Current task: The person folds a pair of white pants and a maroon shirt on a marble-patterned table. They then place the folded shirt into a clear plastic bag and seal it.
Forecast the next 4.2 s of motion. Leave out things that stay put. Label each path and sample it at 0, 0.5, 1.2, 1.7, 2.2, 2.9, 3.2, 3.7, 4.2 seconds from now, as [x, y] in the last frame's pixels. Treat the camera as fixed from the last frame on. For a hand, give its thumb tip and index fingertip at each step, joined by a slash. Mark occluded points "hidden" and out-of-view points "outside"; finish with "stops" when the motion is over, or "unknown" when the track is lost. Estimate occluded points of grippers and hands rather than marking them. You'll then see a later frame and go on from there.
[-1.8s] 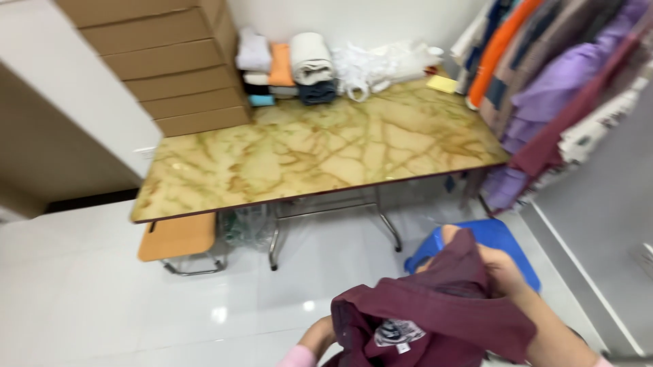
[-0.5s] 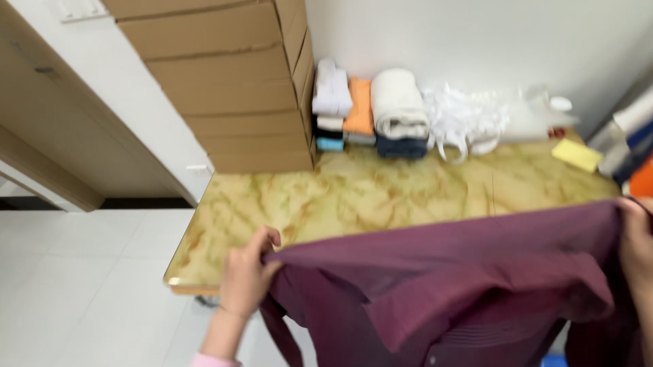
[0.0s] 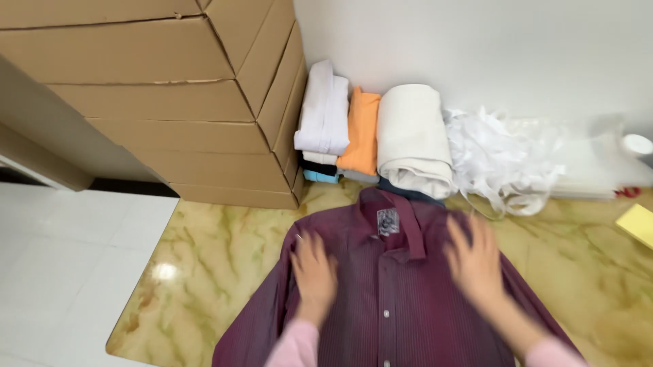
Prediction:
maroon button-up shirt: [393, 296] [389, 294] [380, 326] [377, 349] [393, 314] [391, 323] [374, 332] [376, 321] [388, 302]
left hand: [331, 258]/[313, 238] [266, 309]/[251, 299] outside outside [303, 292]/[308, 289] outside outside/[394, 353] outside [298, 239]/[296, 239]
right hand: [448, 246]/[452, 219] [426, 295]/[428, 266] outside outside outside outside [440, 342]/[447, 333] [498, 344]/[496, 339] [480, 254]/[492, 244]

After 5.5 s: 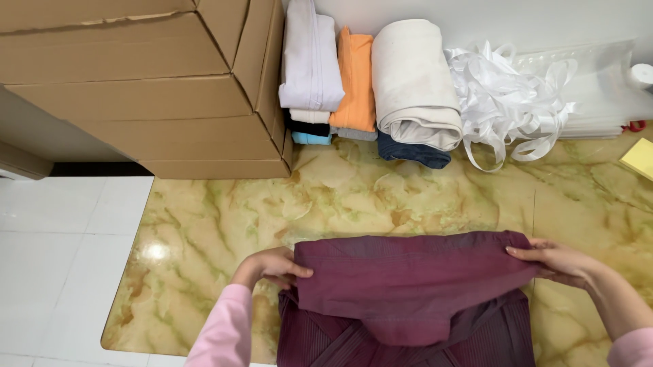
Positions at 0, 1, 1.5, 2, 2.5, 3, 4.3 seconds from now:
maroon button-up shirt: [406, 301] [408, 293] [413, 288] [408, 272] [408, 281] [411, 300] [411, 297]
left hand: [313, 269]/[311, 263] [288, 269]/[294, 269] [346, 268]/[366, 218] [338, 253]/[355, 227] [320, 228]/[323, 219] [325, 268]/[324, 247] [327, 275]/[317, 244]
right hand: [507, 252]/[506, 253] [538, 268]/[524, 265] [485, 260]/[452, 217] [476, 258]/[452, 224] [486, 228]/[476, 212] [487, 265]/[485, 239] [485, 255]/[472, 224]

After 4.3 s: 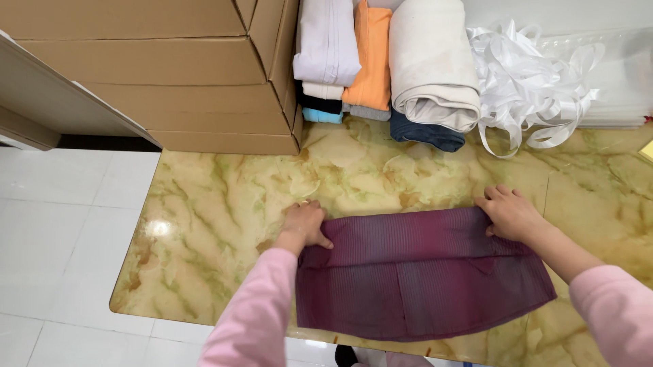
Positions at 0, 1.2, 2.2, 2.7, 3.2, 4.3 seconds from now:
maroon button-up shirt: [413, 270] [430, 306] [412, 288] [478, 297] [455, 281] [423, 68]
left hand: [332, 246]/[323, 216] [329, 321]/[343, 317] [308, 289]/[306, 291] [489, 346]/[479, 305] [496, 294]/[499, 268] [335, 197]/[339, 195]
right hand: [490, 234]/[479, 204] [520, 302]/[505, 287] [395, 305]/[421, 263] [450, 306]/[430, 289] unknown

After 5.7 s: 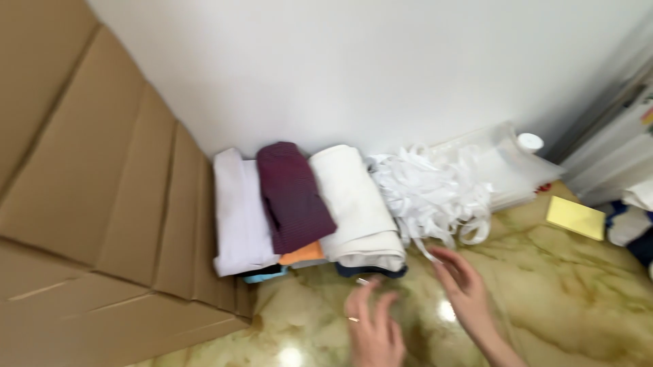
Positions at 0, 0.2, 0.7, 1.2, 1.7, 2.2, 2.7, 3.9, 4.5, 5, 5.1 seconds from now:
clear plastic bag: [500, 168] [500, 168] [500, 168] [496, 170] [556, 137] [642, 357] outside outside outside outside outside
left hand: [382, 323]/[390, 296] [467, 360]/[469, 339] [487, 301]/[492, 292] [470, 252]/[476, 247] [502, 244]/[503, 234] [507, 332]/[521, 354] outside outside outside outside outside
right hand: [431, 267]/[430, 255] [513, 303]/[507, 300] [570, 196]/[565, 192] [549, 171]/[559, 172] [613, 135]/[629, 138] outside outside outside/[469, 354] outside outside outside

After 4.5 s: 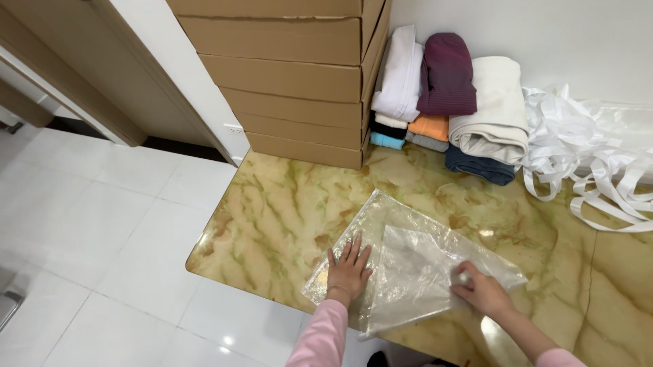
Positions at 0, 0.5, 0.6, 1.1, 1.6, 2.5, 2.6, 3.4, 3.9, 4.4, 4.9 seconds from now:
clear plastic bag: [403, 265] [371, 287] [374, 288] [370, 274] [368, 239] [401, 237] [400, 238] [419, 237] [439, 252] [439, 256] [421, 243]
left hand: [370, 268]/[369, 247] [369, 316]/[344, 292] [371, 321]/[344, 297] [338, 288]/[328, 266] [360, 303]/[328, 290] [443, 344]/[445, 308] [443, 339]/[442, 308] [357, 322]/[376, 305] [415, 301]/[418, 298] [420, 308]/[421, 311] [362, 272]/[371, 268]
right hand: [453, 287]/[458, 274] [384, 260]/[394, 236] [371, 250]/[384, 228] [401, 253]/[408, 261] [389, 177]/[369, 163] [467, 298]/[461, 273] [470, 326]/[465, 295] [472, 318]/[463, 301] [422, 309]/[421, 298] [430, 316]/[430, 314] [496, 331]/[498, 327]

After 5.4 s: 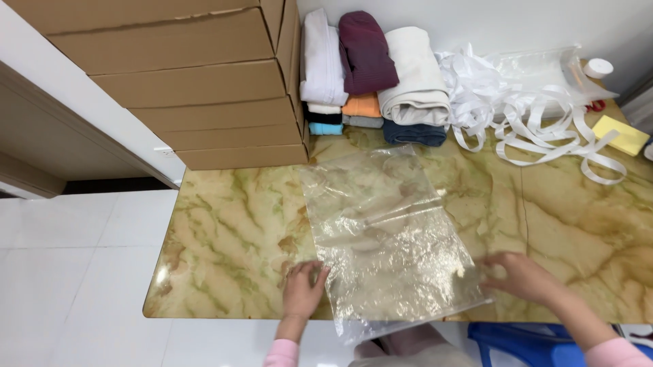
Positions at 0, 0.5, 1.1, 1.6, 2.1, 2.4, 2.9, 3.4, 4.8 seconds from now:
maroon button-up shirt: [366, 53] [366, 53] [366, 53] [366, 53] [366, 53] [366, 53] [367, 33] [406, 98] [435, 314]
clear plastic bag: [388, 243] [377, 202] [381, 184] [382, 176] [372, 176] [378, 173] [379, 172] [383, 172] [371, 197]
left hand: [331, 269]/[326, 267] [357, 229]/[343, 202] [368, 218]/[357, 187] [391, 239]/[383, 212] [381, 225]/[383, 216] [387, 225]/[383, 217] [382, 219]/[379, 208] [368, 85]/[387, 85] [374, 271]/[370, 269]
right hand: [482, 288]/[474, 261] [401, 216]/[404, 193] [421, 160]/[420, 157] [436, 125]/[448, 112] [322, 106]/[316, 56] [344, 86]/[348, 25] [383, 50]/[373, 16] [435, 129]/[418, 99] [445, 299]/[438, 297]

